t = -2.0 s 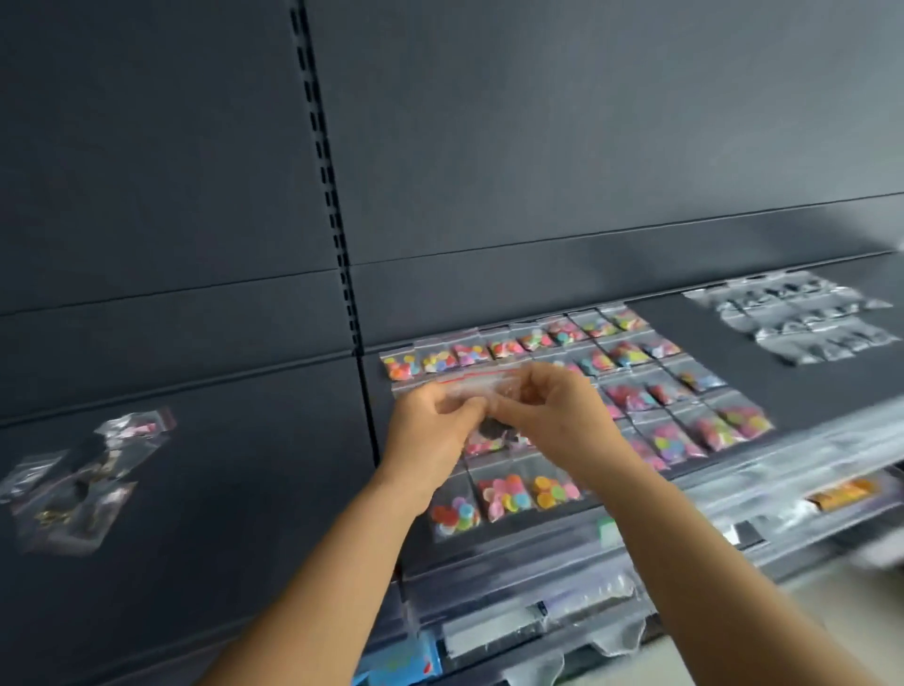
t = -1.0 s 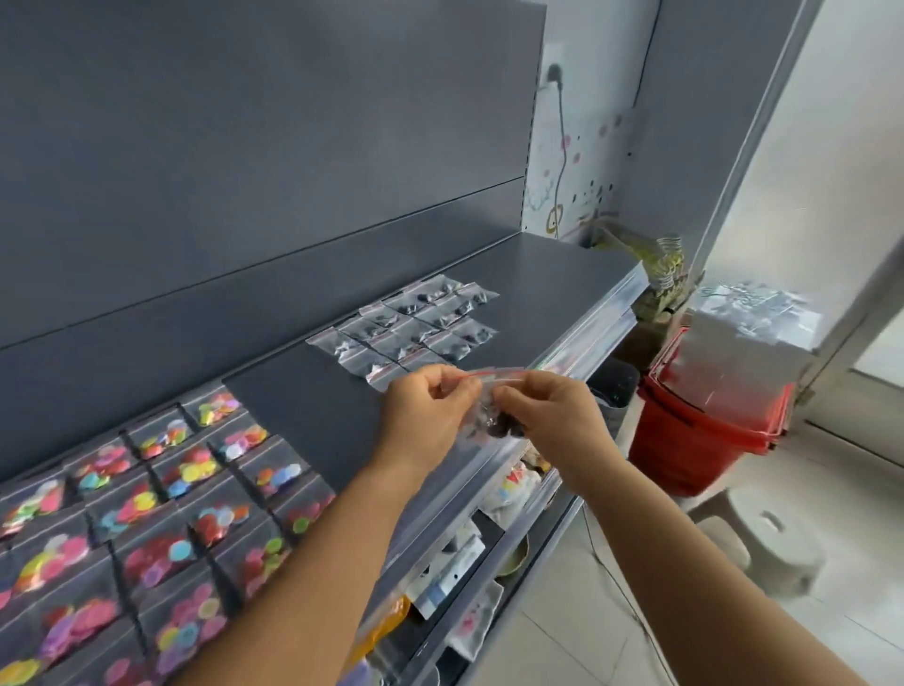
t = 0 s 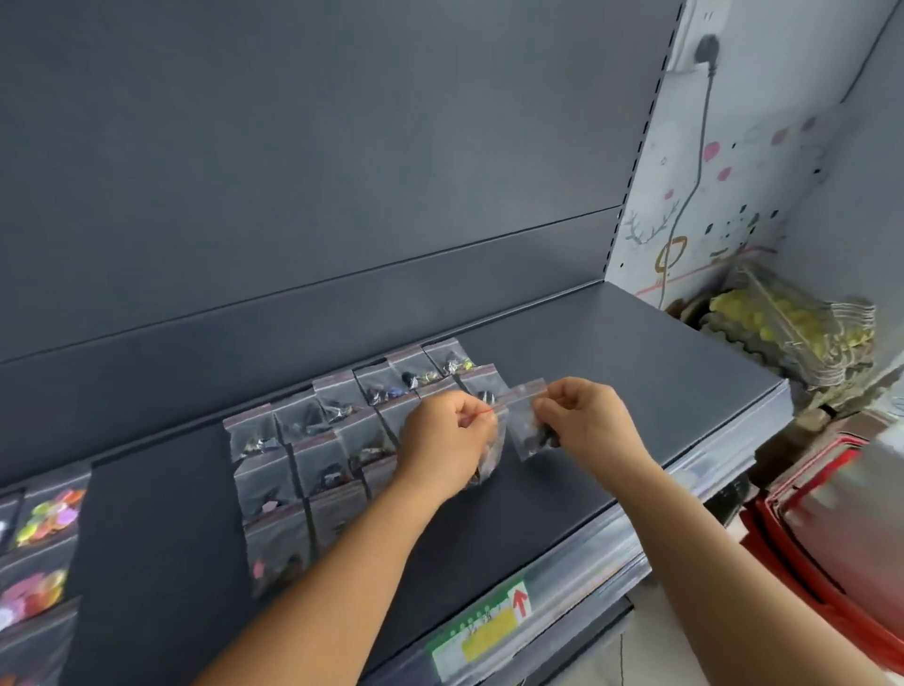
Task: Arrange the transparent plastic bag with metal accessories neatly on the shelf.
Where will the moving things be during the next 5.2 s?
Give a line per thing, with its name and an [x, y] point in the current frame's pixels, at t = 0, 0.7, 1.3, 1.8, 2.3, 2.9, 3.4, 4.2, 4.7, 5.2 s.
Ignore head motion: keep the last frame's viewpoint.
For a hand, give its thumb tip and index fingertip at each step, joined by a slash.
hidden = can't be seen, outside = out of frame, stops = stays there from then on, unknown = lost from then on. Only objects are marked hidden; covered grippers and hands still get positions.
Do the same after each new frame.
small clear zip bag of metal accessories: [487, 446] [471, 432] [476, 434] [446, 464] [489, 444] stops
small clear zip bag of metal accessories: [528, 420] [527, 425] [520, 428] [488, 447] [516, 442] stops
left hand: [488, 414]/[494, 423] [503, 447]/[498, 445] [507, 441]/[497, 435] [461, 465]/[429, 417] outside unknown
right hand: [539, 402]/[533, 412] [538, 430]/[520, 429] [526, 431]/[514, 434] [477, 459]/[455, 418] outside unknown

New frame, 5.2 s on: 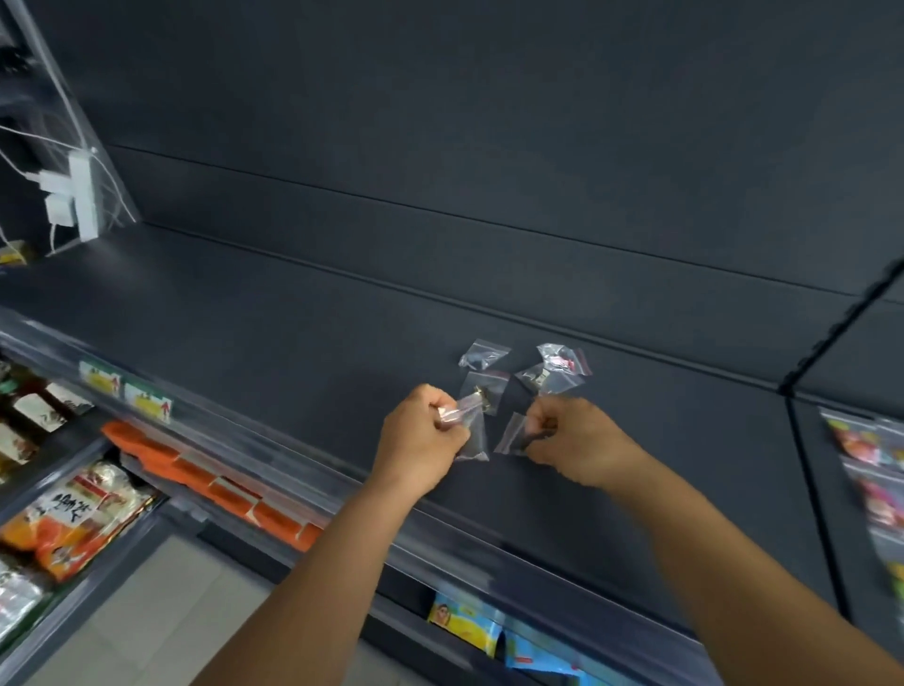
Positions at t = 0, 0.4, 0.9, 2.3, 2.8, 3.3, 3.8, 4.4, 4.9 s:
small clear zip bag of dark metal pieces: [468, 427] [588, 413] outside outside outside outside outside outside outside
small clear zip bag of dark metal pieces: [516, 436] [639, 425] outside outside outside outside outside outside outside
left hand: [458, 429]/[456, 414] [590, 405]/[597, 406] outside outside outside outside outside outside outside
right hand: [532, 448]/[529, 438] [628, 423]/[627, 427] outside outside unknown

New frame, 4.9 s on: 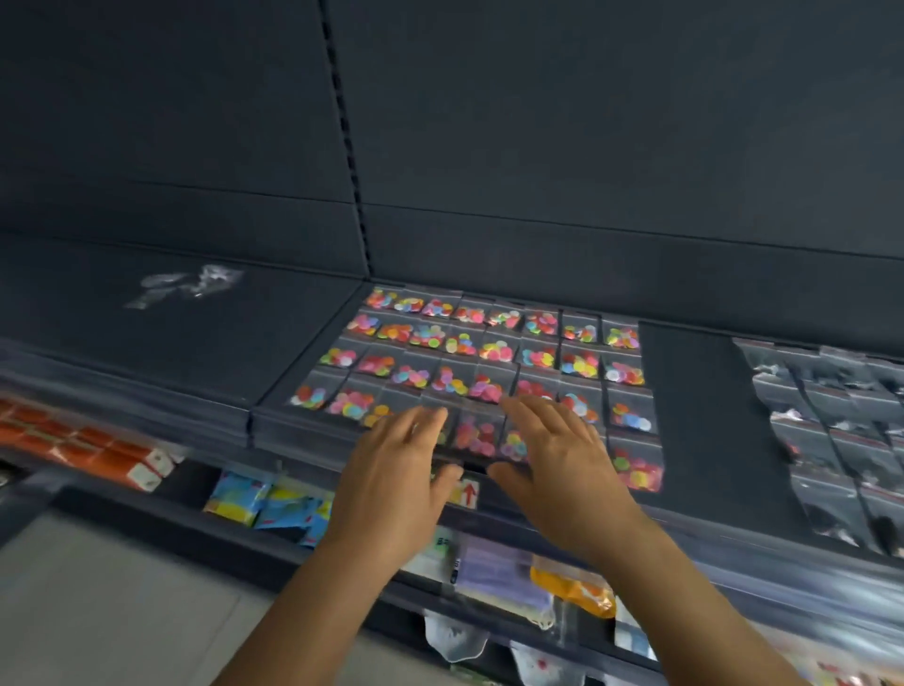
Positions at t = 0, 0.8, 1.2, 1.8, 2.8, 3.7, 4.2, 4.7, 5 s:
small clear zip bag of gold metal pieces: [148, 297] [148, 297] [148, 297] [155, 311] [154, 318] [362, 348] [640, 447] outside outside
small clear zip bag of brassy metal pieces: [199, 289] [199, 289] [199, 289] [176, 304] [180, 308] [379, 350] [683, 460] outside outside
left hand: [462, 446]/[443, 379] [116, 388]/[103, 341] [137, 319]/[123, 286] [143, 321]/[153, 304] [151, 322]/[151, 311] [365, 332]/[381, 330] [672, 421]/[673, 433] outside outside
right hand: [487, 452]/[498, 380] [131, 393]/[149, 341] [146, 319]/[158, 277] [155, 320]/[154, 328] [168, 318]/[158, 306] [390, 339]/[368, 340] [678, 445]/[666, 442] outside outside

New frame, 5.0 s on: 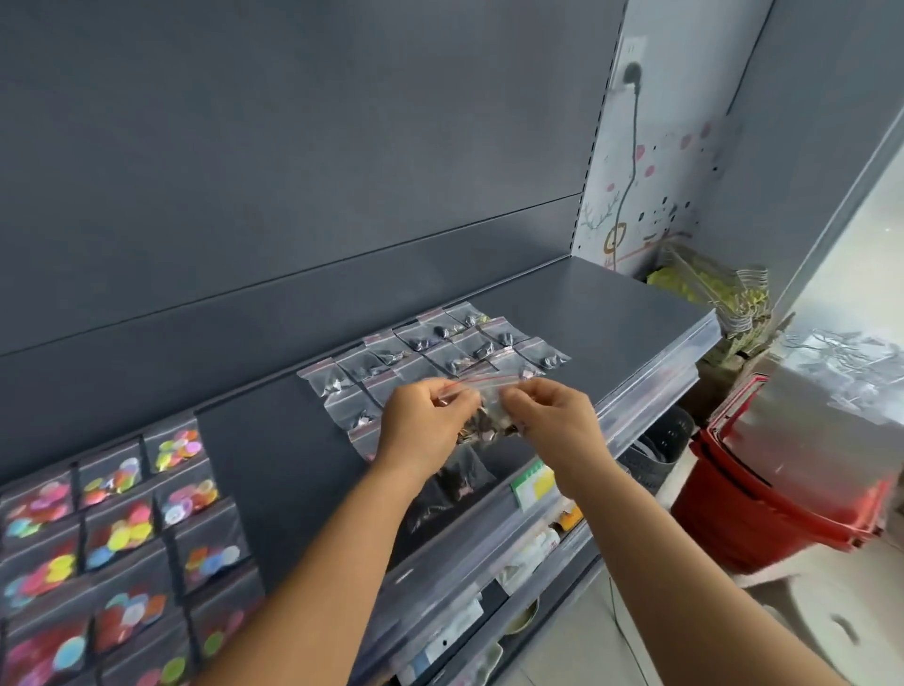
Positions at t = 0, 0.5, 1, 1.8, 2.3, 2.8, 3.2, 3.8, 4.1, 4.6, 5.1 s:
small clear zip bag of gold metal pieces: [476, 413] [490, 403] [511, 429] [504, 431] [497, 444] stops
small clear zip bag of brassy metal pieces: [501, 403] [519, 388] [527, 418] stops
left hand: [475, 389]/[474, 396] [477, 380]/[485, 391] [496, 405]/[476, 381] [511, 432]/[500, 428] [477, 463]/[437, 423] outside unknown
right hand: [503, 391]/[496, 402] [522, 368]/[522, 383] [531, 394]/[518, 373] [530, 418]/[529, 429] [497, 451]/[462, 413] outside unknown

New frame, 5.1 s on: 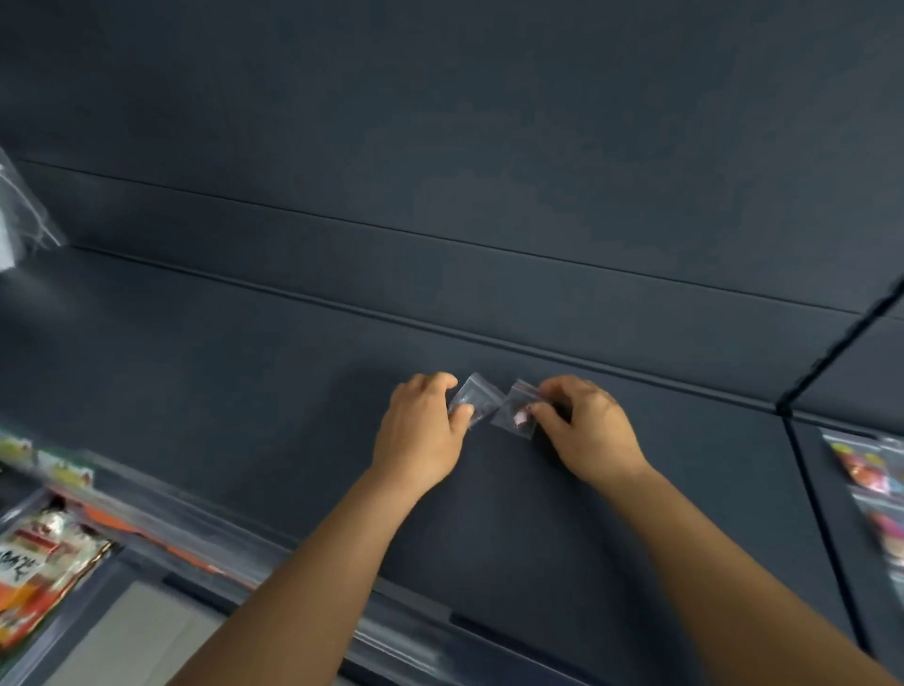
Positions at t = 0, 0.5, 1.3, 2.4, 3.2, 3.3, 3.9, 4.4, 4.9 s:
small clear zip bag of silver metal pieces: [477, 399] [502, 387] outside hidden hidden hidden hidden hidden hidden
small clear zip bag of metal and pink pieces: [520, 409] [538, 406] outside hidden hidden hidden hidden hidden hidden
left hand: [464, 398]/[452, 377] [494, 403]/[490, 400] outside unknown
right hand: [533, 405]/[537, 397] [521, 413]/[548, 409] outside unknown

